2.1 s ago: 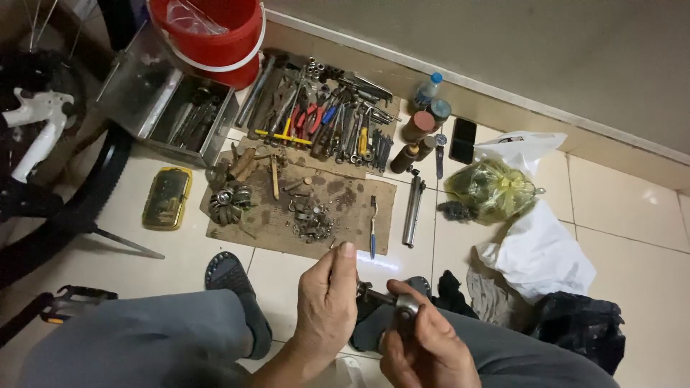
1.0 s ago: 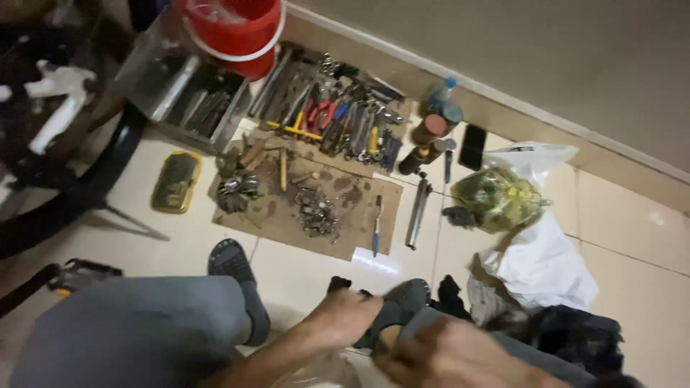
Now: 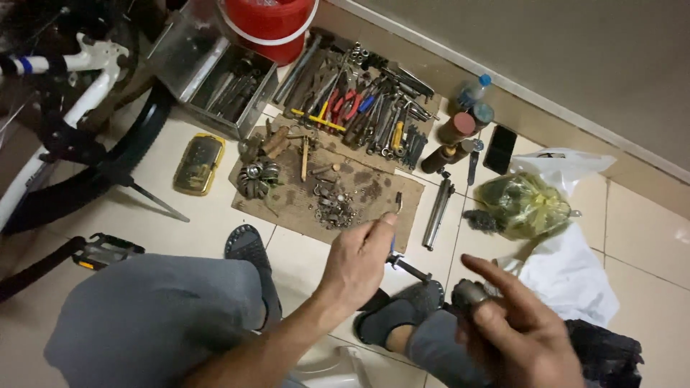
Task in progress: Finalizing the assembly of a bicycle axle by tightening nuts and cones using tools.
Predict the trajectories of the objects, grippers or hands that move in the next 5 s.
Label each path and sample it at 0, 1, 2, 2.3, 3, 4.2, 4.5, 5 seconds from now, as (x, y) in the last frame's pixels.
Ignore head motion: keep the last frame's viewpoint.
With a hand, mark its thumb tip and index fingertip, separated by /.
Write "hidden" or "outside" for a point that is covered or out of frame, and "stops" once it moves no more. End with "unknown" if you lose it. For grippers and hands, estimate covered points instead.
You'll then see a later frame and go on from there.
bicycle axle with cones and nuts: (409, 268) (418, 285) (413, 292) (405, 261) (407, 278) (397, 256) (397, 258) (399, 268)
double-ended dumbbell socket wrench: (472, 305) (441, 312) (462, 319) (452, 308) (431, 308) (445, 301) (426, 307) (425, 307)
L-shaped silver socket wrench: hidden (375, 264) (387, 251) hidden hidden hidden hidden hidden
left hand: (390, 217)/(378, 258) (397, 245)/(387, 271) (409, 236)/(385, 276) (386, 210)/(374, 252) (382, 233)/(375, 261) (376, 210)/(371, 249) (373, 216)/(380, 241) (373, 232)/(373, 249)
right hand: (475, 304)/(465, 260) (461, 301)/(422, 271) (442, 337)/(418, 301) (452, 326)/(444, 287) (450, 299)/(409, 267) (446, 297)/(440, 260) (440, 274)/(404, 287) (442, 277)/(399, 255)

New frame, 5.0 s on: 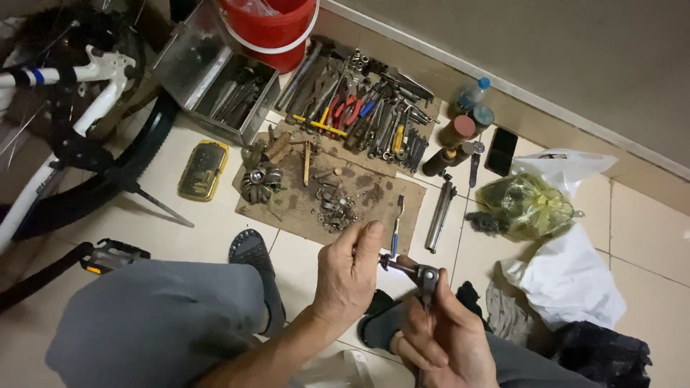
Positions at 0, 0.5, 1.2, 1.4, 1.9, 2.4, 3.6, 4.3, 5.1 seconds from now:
double-ended dumbbell socket wrench: (426, 304) (432, 305) (488, 301) (508, 300) (430, 312) (500, 317) (481, 322) (453, 316) (432, 300)
left hand: (373, 231)/(374, 249) (384, 236)/(389, 261) (395, 267)/(378, 298) (391, 221)/(378, 264) (380, 220)/(376, 259) (385, 246)/(369, 283) (388, 226)/(372, 275) (387, 233)/(385, 263) (384, 226)/(365, 258)
right hand: (442, 275)/(399, 253) (448, 286)/(405, 262) (406, 357)/(394, 341) (434, 336)/(413, 273) (437, 302)/(407, 282) (393, 318)/(415, 323) (406, 291)/(418, 277) (430, 310)/(410, 276) (400, 293)/(400, 265)

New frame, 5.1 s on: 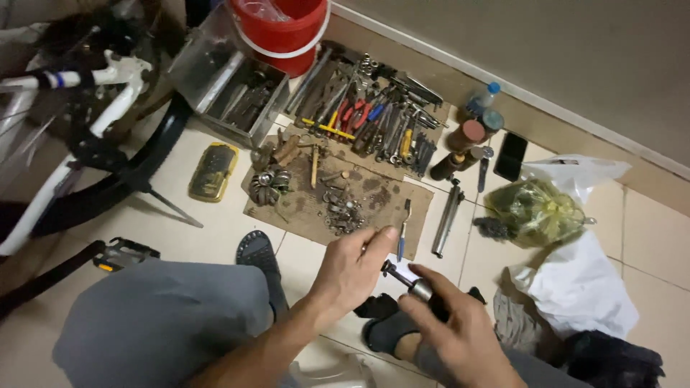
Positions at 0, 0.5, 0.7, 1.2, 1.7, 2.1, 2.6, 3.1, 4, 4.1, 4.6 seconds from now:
bicycle axle with cones and nuts: (398, 276) (397, 272) (401, 280) (407, 269) (420, 272) (415, 277) (413, 281) (413, 282) (413, 255) (405, 254) (421, 279)
double-ended dumbbell socket wrench: (439, 306) (469, 313) (438, 332) (450, 297) (454, 293) (438, 307) (467, 322) (450, 338) (447, 278) (467, 289) (461, 319)
L-shaped silver socket wrench: (364, 248) (366, 249) (366, 249) (371, 243) (383, 246) (381, 253) (383, 251) (385, 248) (391, 237) (381, 240) (387, 253)
left hand: (391, 231)/(371, 262) (392, 231)/(372, 264) (394, 236)/(386, 262) (407, 230)/(399, 251) (406, 242)/(403, 251) (405, 253)/(393, 256) (403, 243)/(386, 268) (406, 247)/(400, 252) (388, 217)/(387, 238) (381, 216)/(385, 240) (390, 257)/(398, 260)
right hand: (406, 298)/(407, 270) (404, 288)/(411, 269) (411, 306)/(388, 289) (414, 296)/(419, 265) (433, 295)/(428, 276) (423, 302)/(414, 284) (426, 308)/(431, 283) (436, 303)/(422, 315) (421, 283)/(421, 276) (415, 277)/(419, 258) (448, 310)/(411, 294)

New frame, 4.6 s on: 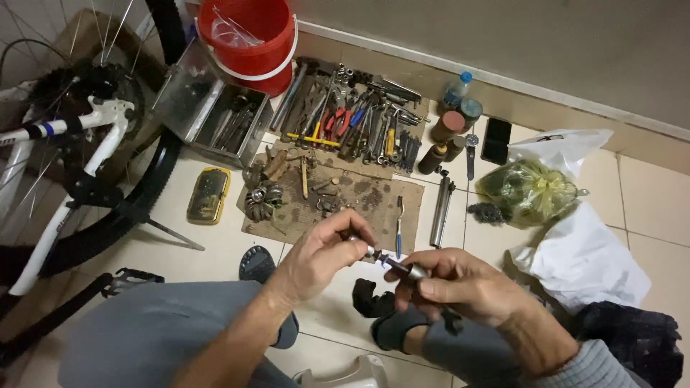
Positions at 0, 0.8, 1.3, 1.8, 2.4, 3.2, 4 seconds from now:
bicycle axle with cones and nuts: (392, 263) (387, 247) (396, 253) (384, 248) (390, 254) (396, 254) (389, 241)
double-ended dumbbell socket wrench: (433, 295) (426, 265) (427, 279) (455, 271) (474, 259) (435, 273) (443, 261)
L-shaped silver socket wrench: (358, 244) (365, 239) (363, 234) (364, 242) (362, 251) (358, 238) (338, 273)
left hand: (361, 246)/(370, 249) (362, 223)/(358, 243) (369, 249)/(375, 236) (362, 230)/(356, 246) (361, 238)/(364, 256) (371, 236)/(367, 246) (362, 223)/(357, 250)
right hand: (418, 288)/(388, 280) (391, 277)/(393, 245) (423, 262)/(403, 274) (395, 266)/(395, 242) (400, 269)/(411, 257) (414, 271)/(403, 273) (412, 259)/(410, 236)

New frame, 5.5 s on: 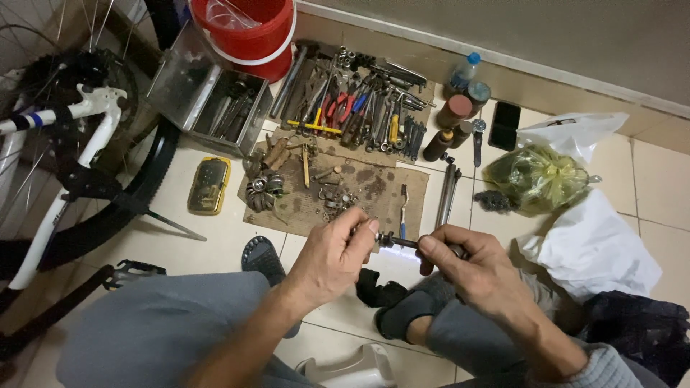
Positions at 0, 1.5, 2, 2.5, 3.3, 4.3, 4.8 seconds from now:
bicycle axle with cones and nuts: (402, 242) (401, 245) (401, 243) (401, 245) (399, 241) (368, 222) (397, 216)
double-ended dumbbell socket wrench: (458, 252) (457, 259) (456, 262) (456, 263) (448, 260) (419, 260) (417, 268)
L-shaped silver socket wrench: (356, 233) (359, 237) (355, 235) (357, 234) (357, 236) (338, 256) (366, 250)
left hand: (371, 225)/(370, 246) (373, 226)/(361, 253) (371, 225)/(366, 246) (374, 227)/(363, 248) (373, 229)/(368, 240) (342, 219)/(349, 242) (369, 210)/(375, 237)
right hand: (422, 242)/(419, 265) (421, 248)/(417, 256) (416, 256)/(418, 253) (420, 252)/(415, 254) (425, 238)/(416, 273) (386, 266)/(390, 259) (489, 215)/(493, 201)

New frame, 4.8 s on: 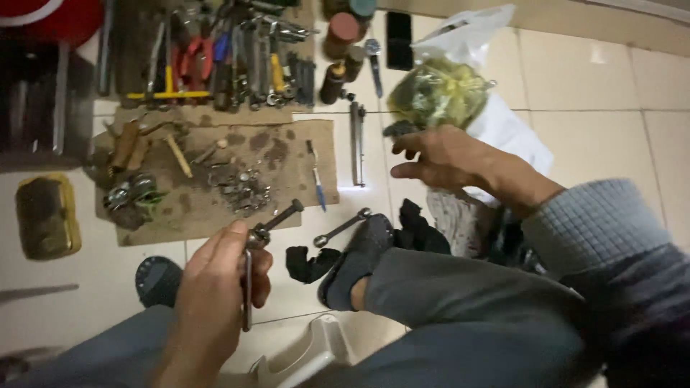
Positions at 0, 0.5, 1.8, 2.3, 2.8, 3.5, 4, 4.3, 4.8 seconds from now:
bicycle axle with cones and nuts: (278, 219) (304, 211) hidden hidden hidden (303, 203) (340, 220) (363, 218) (404, 271)
L-shaped silver socket wrench: (248, 280) (272, 268) hidden hidden hidden (282, 214) (302, 256) (310, 277) (325, 311)
large black rag: (418, 231) (421, 231) (409, 354) (400, 309) (385, 267) (449, 234) (349, 302) (343, 278) (369, 315)
left hand: (238, 223)/(255, 257) (268, 214)/(281, 240) (398, 270)/(372, 299) (389, 286)/(364, 293) (324, 239)/(329, 264) (309, 202)/(273, 221) (287, 208)/(314, 256) (321, 221)/(339, 255) (348, 261)/(339, 313)
right hand: (392, 171)/(395, 149) (420, 265)/(421, 259) (440, 334)/(440, 312) (446, 332)/(440, 293) (401, 266)/(411, 217) (541, 226)/(493, 178) (400, 277)/(360, 256) (356, 246)/(352, 228) (365, 303)/(375, 275)

